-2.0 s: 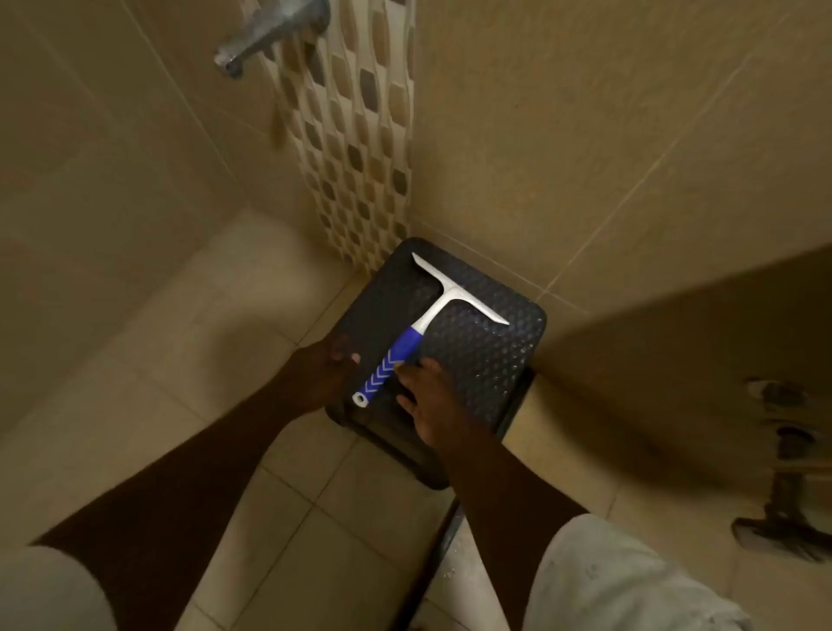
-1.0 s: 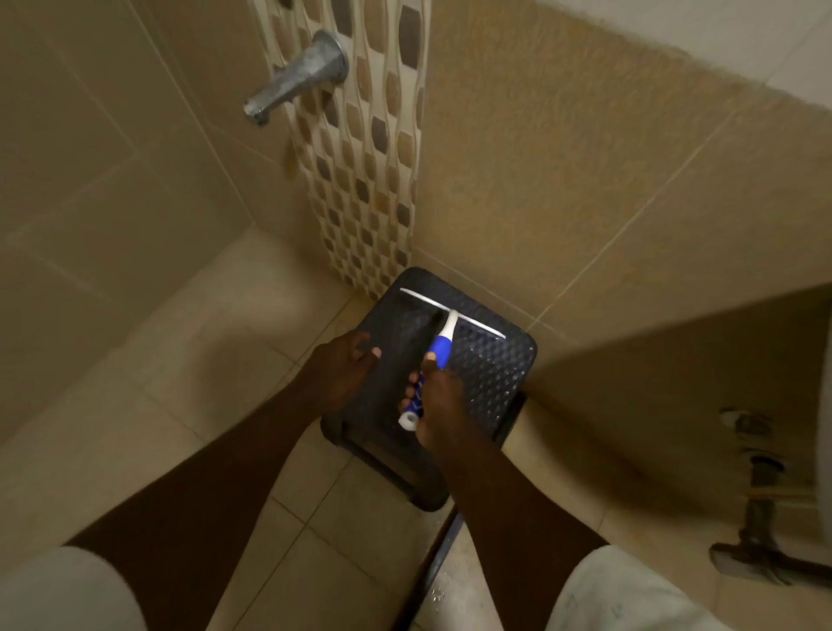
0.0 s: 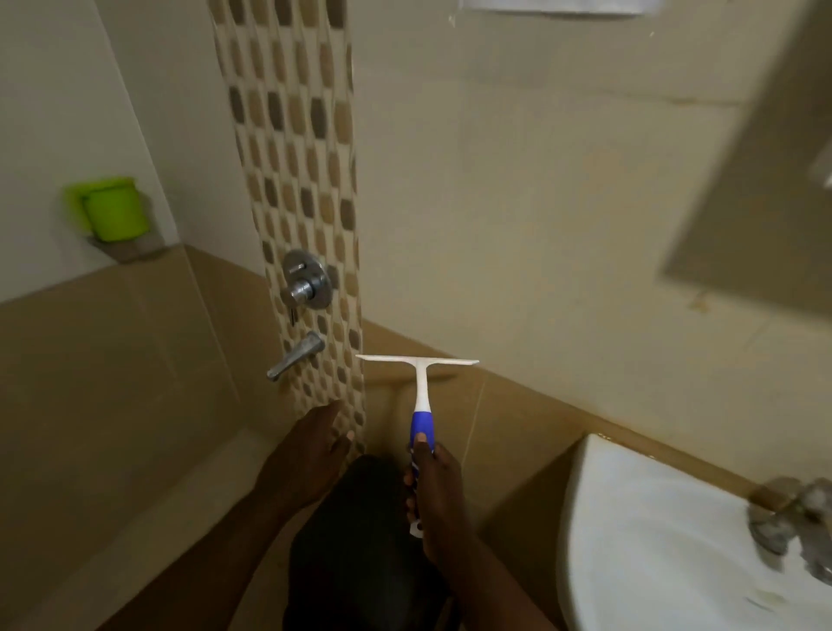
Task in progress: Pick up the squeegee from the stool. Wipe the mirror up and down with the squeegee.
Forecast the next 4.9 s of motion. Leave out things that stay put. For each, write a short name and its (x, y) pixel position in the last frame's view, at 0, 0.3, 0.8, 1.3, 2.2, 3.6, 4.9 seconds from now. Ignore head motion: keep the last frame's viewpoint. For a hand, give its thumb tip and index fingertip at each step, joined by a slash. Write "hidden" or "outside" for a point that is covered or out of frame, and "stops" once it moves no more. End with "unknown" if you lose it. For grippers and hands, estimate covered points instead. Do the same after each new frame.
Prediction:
white squeegee with blue handle: (422, 407) (474, 350) (688, 125) hidden hidden hidden outside
left hand: (349, 431)/(340, 398) (375, 381)/(366, 339) (508, 214)/(468, 125) outside unknown
right hand: (421, 437)/(404, 456) (474, 391)/(459, 419) (738, 202)/(698, 262) unknown

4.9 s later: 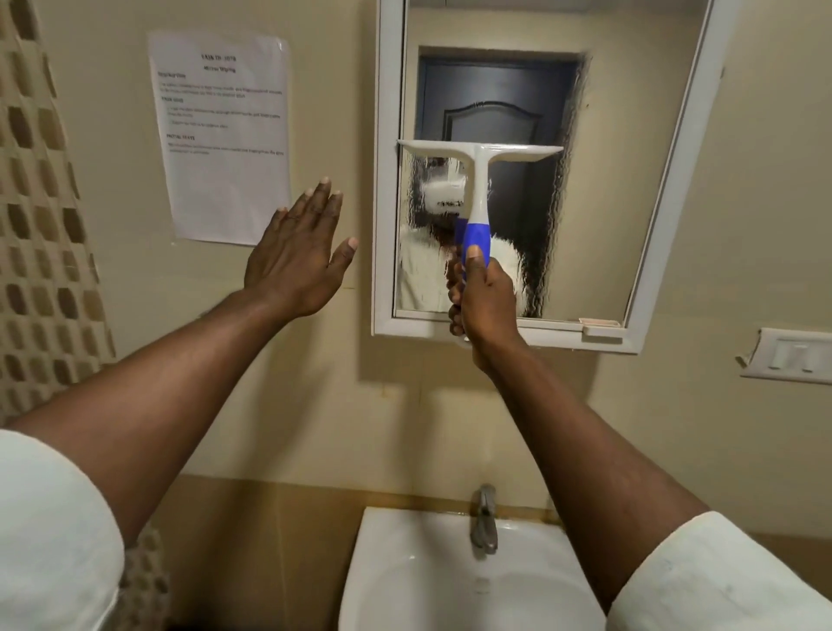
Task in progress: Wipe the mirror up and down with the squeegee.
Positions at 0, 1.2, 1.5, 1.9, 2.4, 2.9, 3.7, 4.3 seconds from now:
white squeegee with blue handle: (478, 217) (461, 381) (459, 386) (483, 304) outside outside (580, 80) (569, 203)
left hand: (351, 238)/(335, 188) (348, 350)/(337, 306) (350, 362)/(338, 315) (355, 292)/(342, 240) (391, 103)/(371, 28) (396, 91)/(375, 10) (435, 147)/(418, 82) (435, 251)/(418, 199)
right hand: (474, 247)/(455, 268) (452, 411)/(438, 432) (452, 418)/(438, 437) (479, 339)/(458, 362) (575, 42)/(540, 80) (579, 36)/(548, 68) (572, 116)/(544, 143) (559, 240)/(537, 255)

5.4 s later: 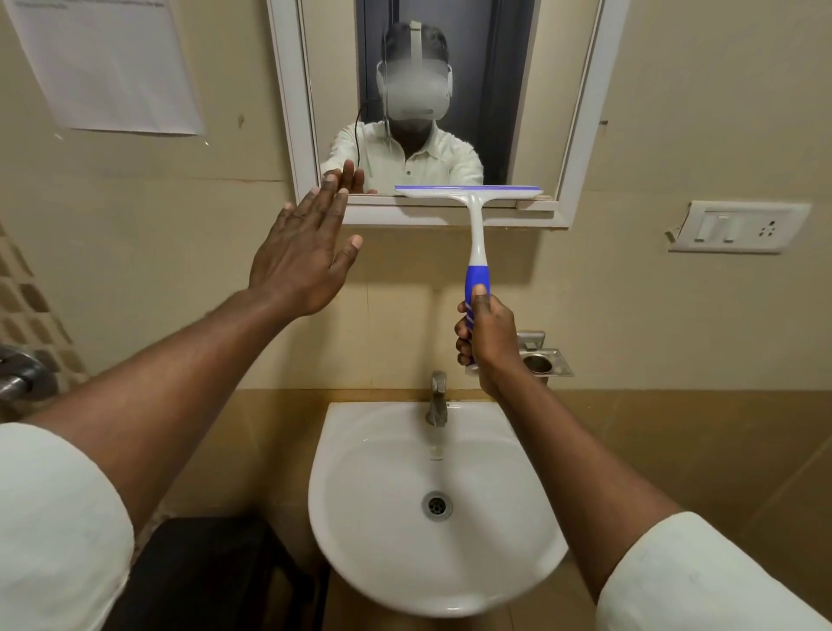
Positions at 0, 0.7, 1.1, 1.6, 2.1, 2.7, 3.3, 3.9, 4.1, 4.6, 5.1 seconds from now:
white squeegee with blue handle: (477, 256) (491, 189) outside outside outside outside outside (517, 116) (511, 164) (501, 228) (505, 244)
left hand: (357, 236)/(342, 185) (350, 148)/(334, 85) outside outside outside outside (343, 57)/outside (362, 153)/(346, 90) (374, 190)/(359, 127) (373, 244)/(361, 191) (379, 259)/(366, 209)
right hand: (479, 284)/(461, 311) (490, 220)/(467, 249) outside outside outside outside (525, 24)/(490, 60) (514, 152)/(488, 181) (508, 196)/(485, 224) (502, 255)/(476, 284) (508, 269)/(488, 300)

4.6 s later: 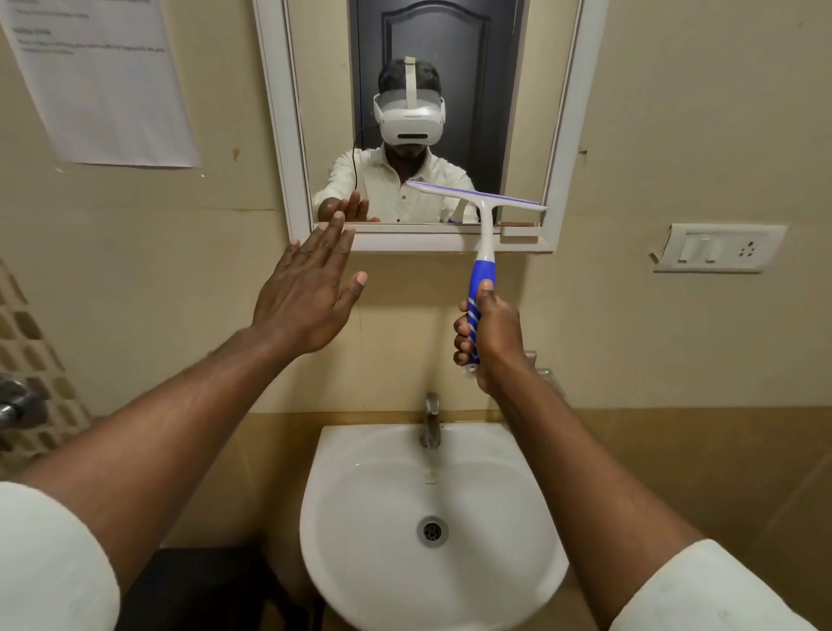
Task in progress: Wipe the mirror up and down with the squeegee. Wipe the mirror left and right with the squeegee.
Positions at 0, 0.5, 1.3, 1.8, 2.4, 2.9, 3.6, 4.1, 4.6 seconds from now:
white squeegee with blue handle: (485, 255) (489, 270) (461, 82) outside outside outside outside outside outside
left hand: (361, 272)/(349, 221) (367, 286)/(355, 238) (333, 114)/(312, 38) outside outside outside outside outside outside
right hand: (486, 281)/(462, 309) (492, 294)/(474, 325) (466, 126)/(482, 137) outside outside outside outside outside outside

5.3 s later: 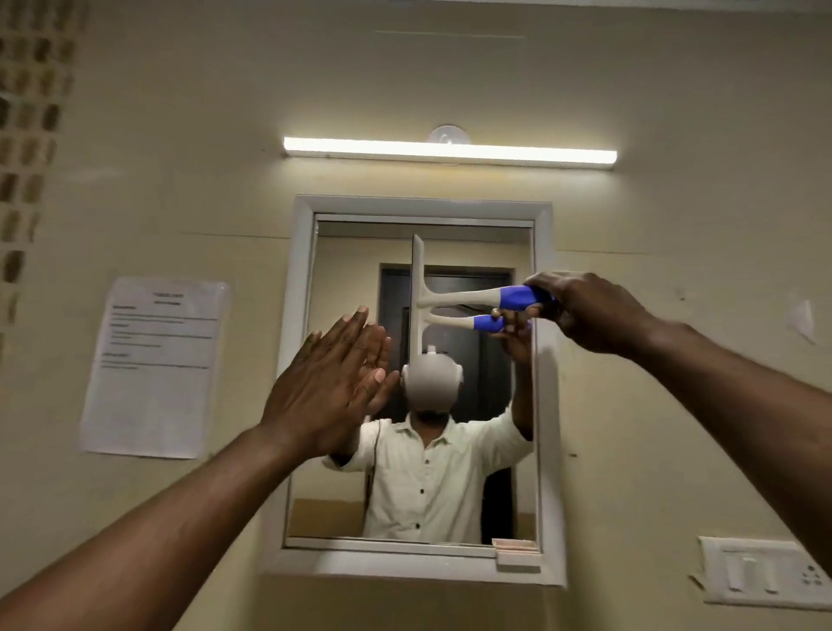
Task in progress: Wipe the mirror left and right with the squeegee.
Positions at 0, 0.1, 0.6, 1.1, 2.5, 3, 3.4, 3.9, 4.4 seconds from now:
white squeegee with blue handle: (491, 298) (451, 309) (373, 345) (376, 353) (589, 390) (627, 399) (620, 400) (424, 446) (368, 458)
left hand: (381, 370)/(370, 313) (341, 367)/(330, 314) (245, 381)/(238, 325) (259, 391)/(254, 339) (472, 418)/(463, 365) (505, 427)/(493, 372) (439, 430)/(430, 375) (277, 450)/(272, 396) (230, 459)/(225, 402)
right hand: (541, 310)/(524, 286) (498, 326)/(482, 295) (406, 348)/(404, 327) (401, 361)/(406, 337) (635, 404)/(625, 382) (678, 413)/(667, 391) (673, 420)/(661, 396) (462, 467)/(452, 436) (398, 478)/(397, 445)

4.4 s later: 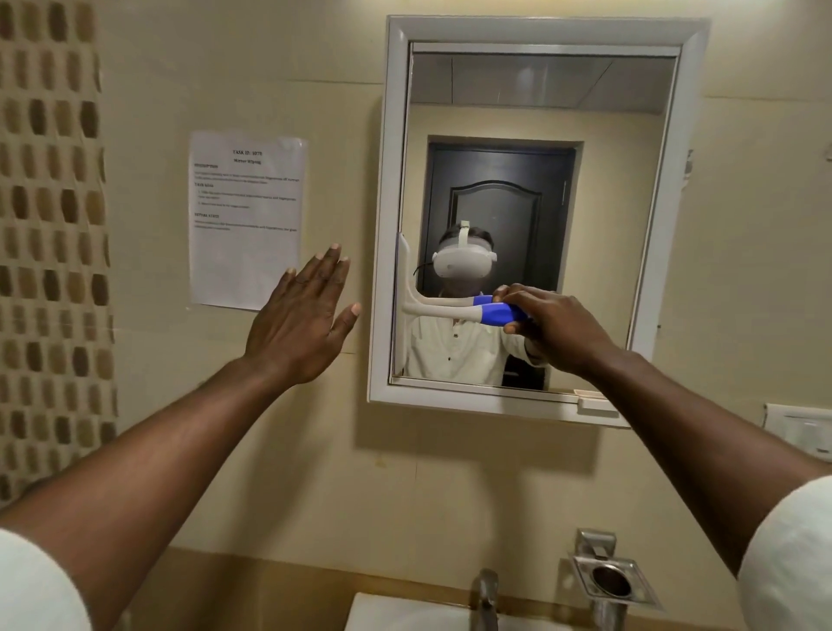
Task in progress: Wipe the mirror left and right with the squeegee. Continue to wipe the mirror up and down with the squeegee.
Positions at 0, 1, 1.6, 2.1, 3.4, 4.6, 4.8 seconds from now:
white squeegee with blue handle: (472, 312) (500, 324) (625, 339) (733, 349) (655, 219) (606, 125) (610, 127)
left hand: (355, 302)/(342, 252) (391, 318)/(377, 271) (505, 325)/(495, 277) (599, 340)/(586, 291) (494, 296)/(486, 240) (482, 214)/(475, 157) (476, 222)/(469, 169)
right hand: (503, 330)/(500, 303) (534, 341)/(526, 315) (672, 354)/(661, 333) (788, 368)/(779, 344) (660, 258)/(665, 251) (587, 158)/(601, 160) (592, 160)/(601, 164)

